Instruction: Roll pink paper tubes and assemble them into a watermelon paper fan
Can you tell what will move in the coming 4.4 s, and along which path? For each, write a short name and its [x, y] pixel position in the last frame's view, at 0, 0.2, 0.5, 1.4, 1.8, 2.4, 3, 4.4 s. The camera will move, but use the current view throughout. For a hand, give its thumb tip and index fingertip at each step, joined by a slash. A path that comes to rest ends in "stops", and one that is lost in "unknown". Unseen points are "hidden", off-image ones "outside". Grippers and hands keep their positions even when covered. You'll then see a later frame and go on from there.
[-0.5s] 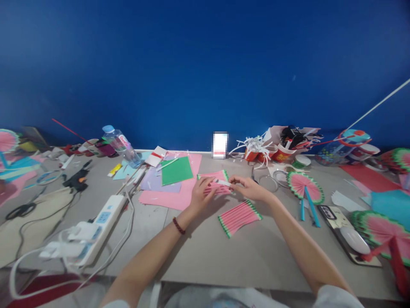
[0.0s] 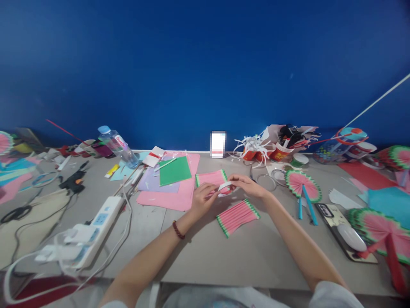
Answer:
white tape roll: [225, 189] [223, 189] [225, 191] [227, 182] [212, 184] [216, 186] [217, 187] [216, 200]
right hand: [230, 182]/[229, 187] [228, 183]/[227, 187] [227, 183]/[228, 187] [232, 171]/[231, 178] [225, 178]/[224, 174] [220, 188]/[221, 186] [221, 188]/[219, 180] [235, 193]/[234, 195]

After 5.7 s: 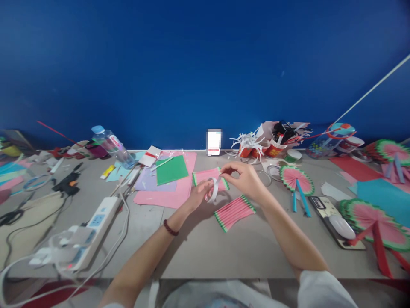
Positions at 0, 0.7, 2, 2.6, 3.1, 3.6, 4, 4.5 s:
white tape roll: [213, 190] [214, 193] [205, 197] [201, 196] [203, 199] [202, 204] [211, 208] [218, 192]
right hand: [223, 174]/[220, 175] [224, 174]/[221, 172] [231, 191]/[231, 191] [230, 191]/[230, 186] [231, 187]/[230, 184] [222, 182]/[219, 175] [220, 181]/[217, 173] [224, 178]/[221, 170]

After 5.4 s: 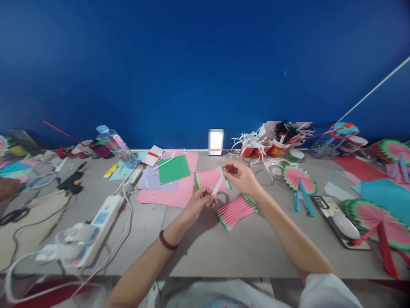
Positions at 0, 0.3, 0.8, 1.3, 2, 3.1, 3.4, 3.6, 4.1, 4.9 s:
white tape roll: [213, 195] [213, 191] [217, 196] [212, 199] [212, 197] [210, 197] [212, 200] [212, 201] [213, 203] [214, 204]
black-handled scissors: [250, 175] [250, 175] [250, 175] [250, 175] [250, 175] [250, 175] [247, 177] [248, 177] [251, 188] [234, 200]
left hand: [217, 194]/[212, 199] [216, 192]/[213, 192] [221, 198]/[217, 191] [217, 194]/[212, 186] [216, 195]/[213, 181] [211, 198]/[212, 181] [212, 202]/[214, 179] [212, 200]/[214, 179] [214, 202]/[213, 180] [216, 204]/[215, 180]
right hand: [224, 173]/[222, 169] [224, 173]/[221, 168] [221, 176]/[217, 171] [220, 179]/[215, 172] [219, 183]/[210, 176] [232, 176]/[224, 172] [247, 179]/[251, 182] [248, 179]/[252, 182] [252, 190]/[254, 191] [245, 205]/[241, 202]

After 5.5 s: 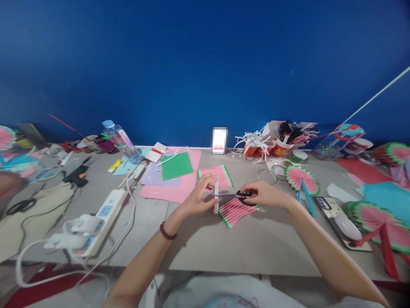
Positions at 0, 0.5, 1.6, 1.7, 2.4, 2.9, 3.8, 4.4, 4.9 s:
white tape roll: [217, 201] [216, 201] [217, 203] [216, 203] [216, 200] [251, 175] stops
black-handled scissors: [237, 196] [237, 196] [238, 196] [241, 191] [224, 184] [243, 169] [226, 186] [234, 186] [232, 186]
short white tape strip: hidden hidden [217, 184] [216, 182] [214, 177] [201, 174] [214, 184] [220, 188] [216, 187]
left hand: [218, 200]/[218, 177] [219, 201]/[218, 177] [219, 202]/[217, 176] [219, 201]/[216, 176] [221, 204]/[213, 172] [203, 179]/[201, 172] [213, 187]/[210, 178] [209, 185]/[210, 182] [217, 192]/[216, 194]
right hand: [245, 200]/[241, 199] [245, 200]/[242, 200] [246, 200]/[244, 199] [247, 198]/[245, 196] [218, 198]/[223, 191] [246, 178]/[248, 172] [219, 197]/[225, 191] [224, 194]/[229, 192] [223, 196]/[227, 192]

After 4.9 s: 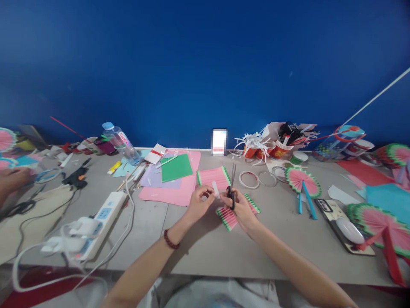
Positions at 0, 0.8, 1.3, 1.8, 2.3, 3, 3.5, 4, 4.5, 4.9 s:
black-handled scissors: [231, 189] [220, 203] [218, 201] [218, 201] [218, 201] [219, 201] [219, 202] stops
short white tape strip: [216, 189] [210, 180] [209, 180] [207, 181] stops
left hand: [216, 194]/[215, 197] [212, 184]/[210, 189] [212, 185]/[210, 189] [210, 185]/[209, 188] [209, 185]/[208, 188] [209, 185]/[208, 188] [209, 185]/[208, 188] [210, 185]/[208, 188] [210, 185]/[208, 188] [204, 186]/[203, 192]
right hand: [223, 198]/[227, 195] [216, 210]/[218, 208] [213, 211]/[219, 209] [213, 209]/[221, 209] [214, 209]/[222, 210] [214, 210]/[224, 211] stops

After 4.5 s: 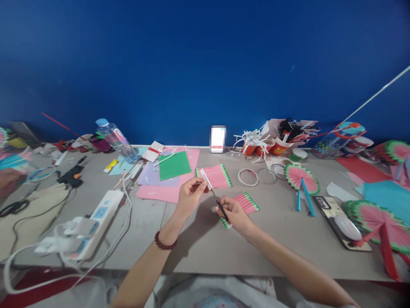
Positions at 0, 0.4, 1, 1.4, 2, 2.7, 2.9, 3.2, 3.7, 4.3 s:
short white tape strip: [205, 179] [204, 180] [201, 183] [197, 181] [198, 180] [199, 181] [199, 180] [206, 185] [212, 191] [212, 191]
left hand: [208, 183]/[207, 187] [202, 184]/[201, 191] [200, 181]/[199, 189] [195, 177]/[195, 185] [196, 179]/[196, 186] [197, 180]/[198, 189] [198, 181]/[198, 189] [204, 184]/[203, 191] [211, 189]/[210, 196] [213, 189]/[211, 196]
right hand: [213, 208]/[223, 210] [212, 210]/[222, 212] [210, 214]/[220, 215] [216, 207]/[218, 212] [216, 215]/[217, 215] [216, 213]/[218, 215] [215, 213]/[218, 215] [216, 212]/[218, 213] [217, 209]/[221, 211] [216, 208]/[221, 211]

